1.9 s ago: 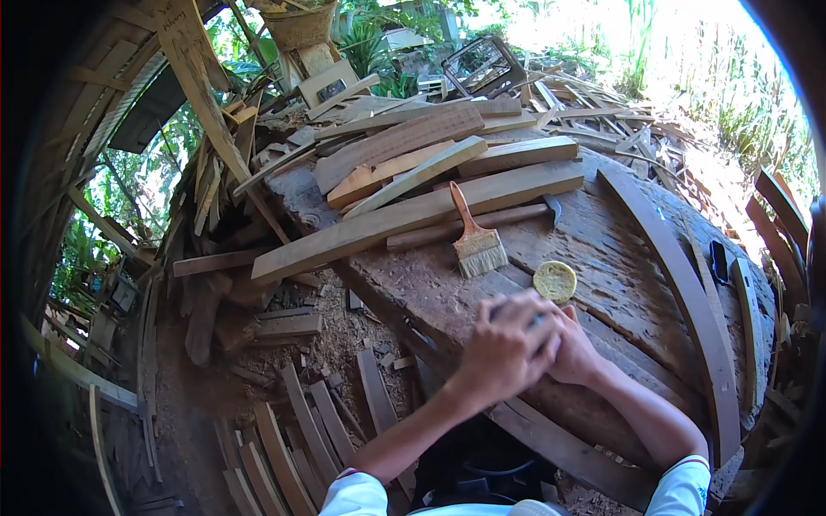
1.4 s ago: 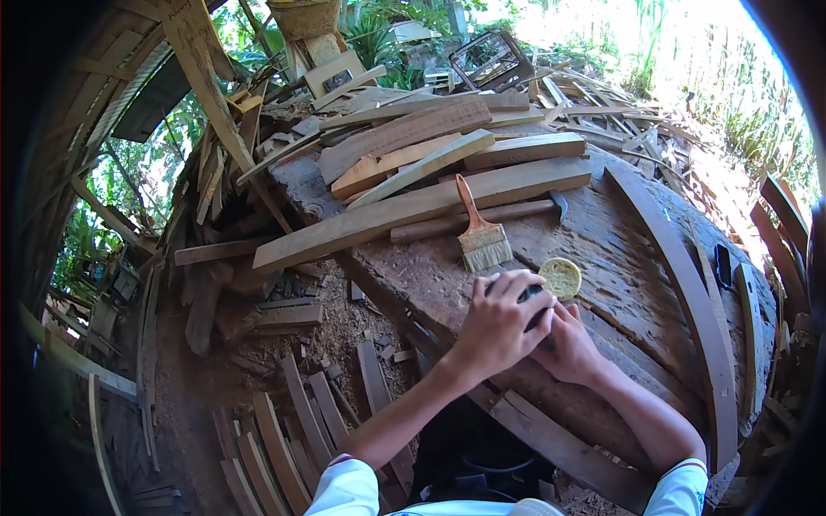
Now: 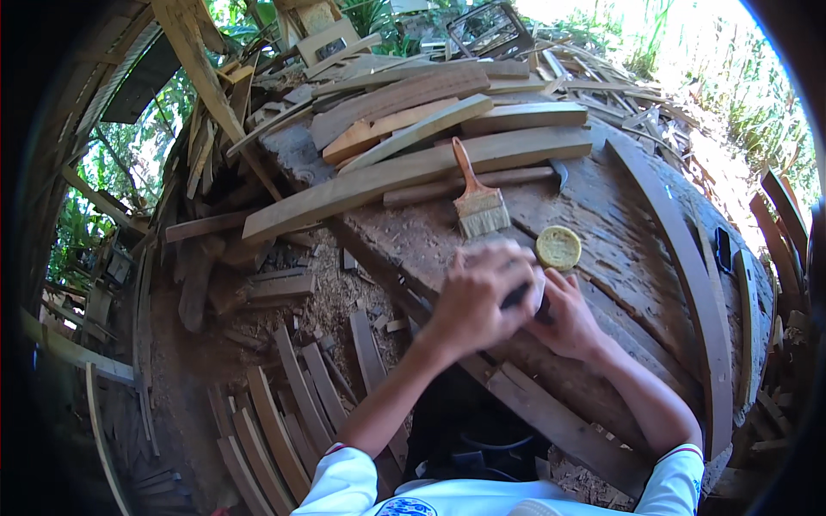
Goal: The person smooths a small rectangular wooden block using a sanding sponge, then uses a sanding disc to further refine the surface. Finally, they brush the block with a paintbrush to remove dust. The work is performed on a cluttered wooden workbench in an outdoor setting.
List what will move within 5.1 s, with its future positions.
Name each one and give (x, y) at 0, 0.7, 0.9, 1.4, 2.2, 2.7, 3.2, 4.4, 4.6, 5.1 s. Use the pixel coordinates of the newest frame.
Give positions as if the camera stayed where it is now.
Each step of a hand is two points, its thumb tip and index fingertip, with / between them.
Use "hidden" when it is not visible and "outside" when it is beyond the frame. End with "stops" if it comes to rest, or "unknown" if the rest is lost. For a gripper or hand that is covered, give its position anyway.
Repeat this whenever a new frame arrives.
small rectangular wooden block: (536, 292) (530, 287) hidden hidden hidden (505, 283) (537, 291) (534, 289) (534, 291) (536, 295)
round black sanding disc: (511, 286) (488, 269) (528, 307) (532, 279) (531, 275) (544, 298) (516, 256) (502, 286) (526, 310) (517, 279)
left hand: (531, 291)/(530, 277) (513, 282)/(509, 268) (548, 317)/(543, 299) (551, 290)/(546, 275) (554, 292)/(550, 275) (569, 329)/(569, 311) (533, 260)/(527, 250) (525, 295)/(524, 282) (544, 317)/(540, 304) (537, 284)/(535, 274)
right hand: (519, 320)/(526, 288) (530, 319)/(532, 291) (531, 317)/(531, 287) (533, 322)/(526, 287) (534, 320)/(529, 288) (533, 333)/(527, 297) (530, 322)/(530, 287) (530, 321)/(530, 289) (522, 318)/(530, 289) (532, 322)/(522, 284)

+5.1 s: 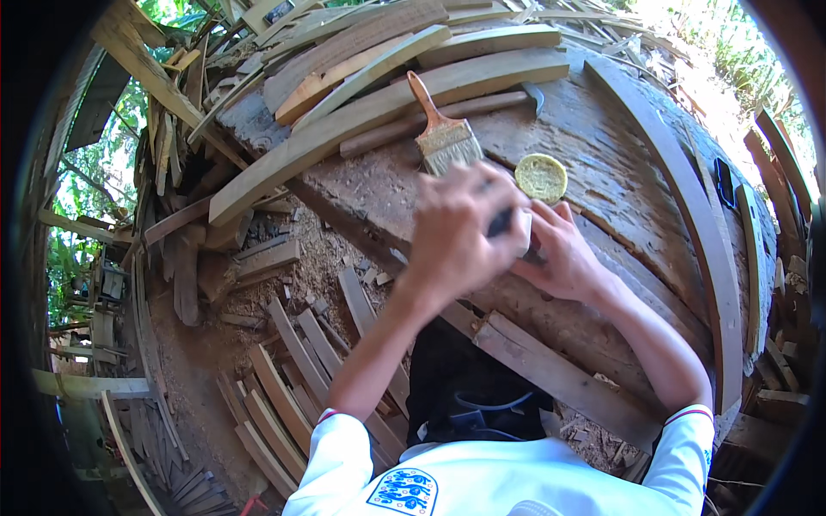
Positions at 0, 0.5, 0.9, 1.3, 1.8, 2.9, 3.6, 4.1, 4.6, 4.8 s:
small rectangular wooden block: (523, 232) (524, 258) (483, 238) (505, 227) (495, 224) (482, 237) hidden hidden (471, 219) (478, 215)
round black sanding disc: (497, 217) (496, 221) (504, 228) (516, 202) (521, 212) (491, 239) (468, 254) (470, 248) (493, 228) (510, 211)
left hand: (521, 221)/(518, 209) (485, 273)/(414, 148) (519, 257)/(501, 214) (526, 255)/(503, 218) (515, 257)/(501, 221) (501, 252)/(501, 212) (495, 248)/(498, 215) (505, 247)/(503, 210) (505, 237)/(486, 203) (506, 236)/(487, 198)
right hand: (522, 262)/(505, 220) (502, 283)/(511, 184) (488, 278)/(482, 220) (502, 211)/(499, 182) (508, 223)/(506, 195) (475, 243)/(463, 211) (457, 269)/(445, 236) (459, 255)/(449, 227) (478, 232)/(473, 207) (492, 211)/(491, 186)

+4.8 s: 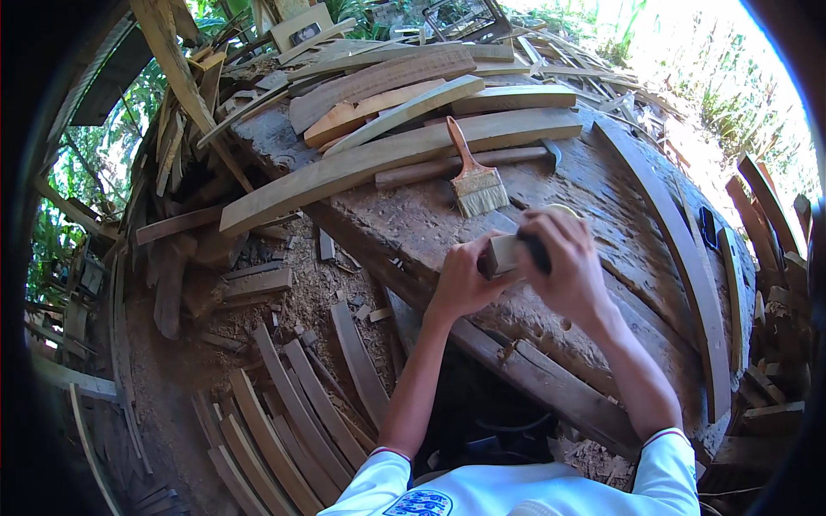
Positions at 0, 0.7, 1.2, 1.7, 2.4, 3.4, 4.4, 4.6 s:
small rectangular wooden block: (503, 254) (501, 257) (499, 260) (496, 263) (520, 261) (503, 264) hidden hidden
round black sanding disc: (538, 250) (527, 252) (500, 270) (530, 282) (553, 244) (513, 240) (502, 289) (493, 284)
left hand: (529, 273)/(511, 239) (516, 281)/(514, 242) (522, 282)/(516, 247) (526, 284)/(516, 240) (533, 289)/(520, 249) (524, 289)/(512, 258) (520, 281)/(508, 251) (515, 283)/(507, 249)
right hand: (523, 249)/(524, 227) (508, 269)/(500, 239) (485, 281)/(474, 252) (517, 290)/(506, 262) (540, 255)/(538, 225) (495, 251)/(495, 224) (489, 301)/(473, 271) (483, 282)/(475, 250)

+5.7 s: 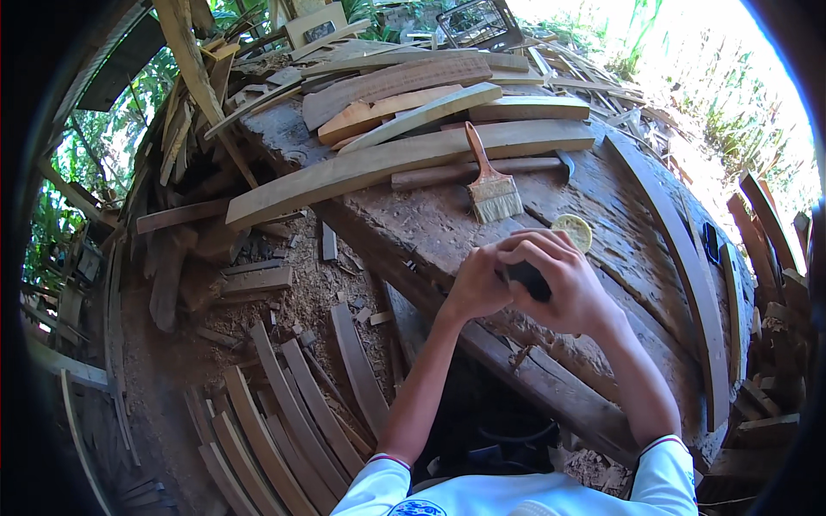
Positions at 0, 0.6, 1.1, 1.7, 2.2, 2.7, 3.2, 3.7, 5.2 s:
small rectangular wooden block: (505, 272) (503, 272) (517, 261) (514, 276) (496, 270) (536, 271) (522, 271) (529, 270) (530, 266)
round black sanding disc: (529, 276) (526, 273) (545, 262) (540, 277) (518, 282) (607, 221) (639, 238) stops
paintbrush with orange handle: (489, 182) (489, 182) (489, 182) (489, 182) (489, 182) (489, 182) (489, 182) (488, 183) (547, 210)
right hand: (516, 284)/(511, 259) (515, 275)/(514, 250) (537, 264)/(537, 237) (531, 283)/(523, 259) (508, 286)/(504, 263) (587, 223)/(588, 205) (521, 191)/(525, 170) (478, 190)/(482, 163) (560, 222)/(559, 189)

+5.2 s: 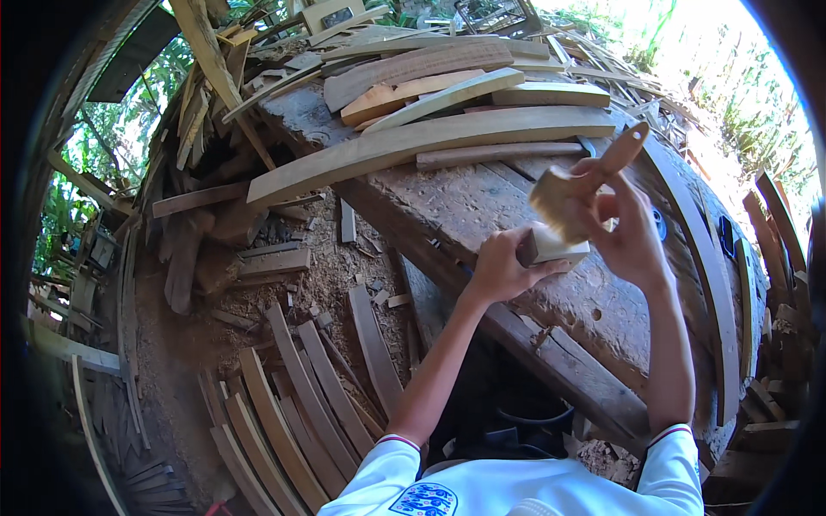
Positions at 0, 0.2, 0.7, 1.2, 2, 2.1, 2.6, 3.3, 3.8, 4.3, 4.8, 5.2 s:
paintbrush with orange handle: (581, 184) (594, 180) (609, 180) (592, 206) (615, 189) (615, 187) (624, 179) (616, 207) (629, 203) (633, 203) (622, 207) (642, 233)
right hand: (585, 204)/(584, 172) (590, 195)/(587, 169) (597, 200)/(592, 175) (583, 224)/(591, 211) (589, 208)/(587, 190) (591, 208)/(593, 195) (587, 201)/(587, 185) (573, 205)/(574, 194) (584, 201)/(589, 196) (565, 195)/(572, 184) (563, 207)/(560, 196) (591, 234)/(588, 224)

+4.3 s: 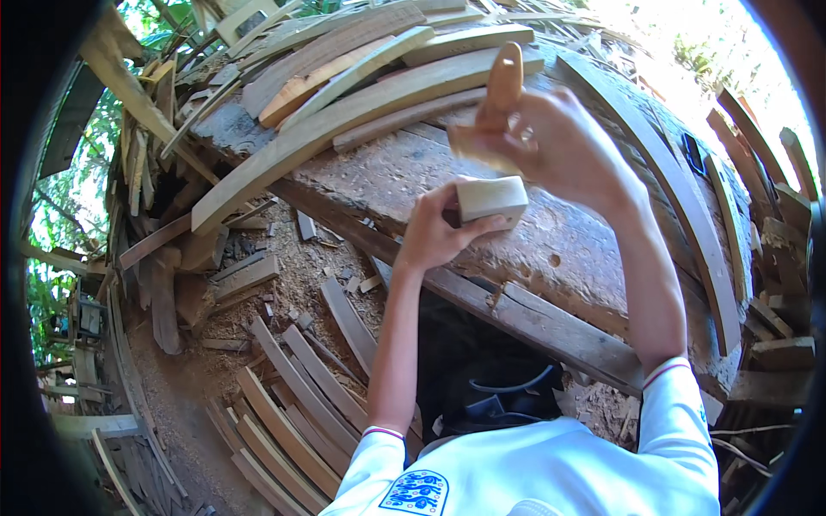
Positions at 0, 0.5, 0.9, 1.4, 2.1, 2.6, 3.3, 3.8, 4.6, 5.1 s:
paintbrush with orange handle: (493, 124) (478, 135) (521, 164) (518, 138) (505, 139) (487, 165) (492, 151) (503, 143) (505, 128) (488, 159)
right hand: (473, 141)/(481, 128) (473, 155)/(470, 144) (514, 176)/(510, 166) (518, 151)/(512, 137) (497, 159)/(497, 147) (485, 183)/(485, 169) (489, 169)/(494, 155) (495, 151)/(502, 142) (488, 149)/(498, 135) (484, 160)/(496, 148)

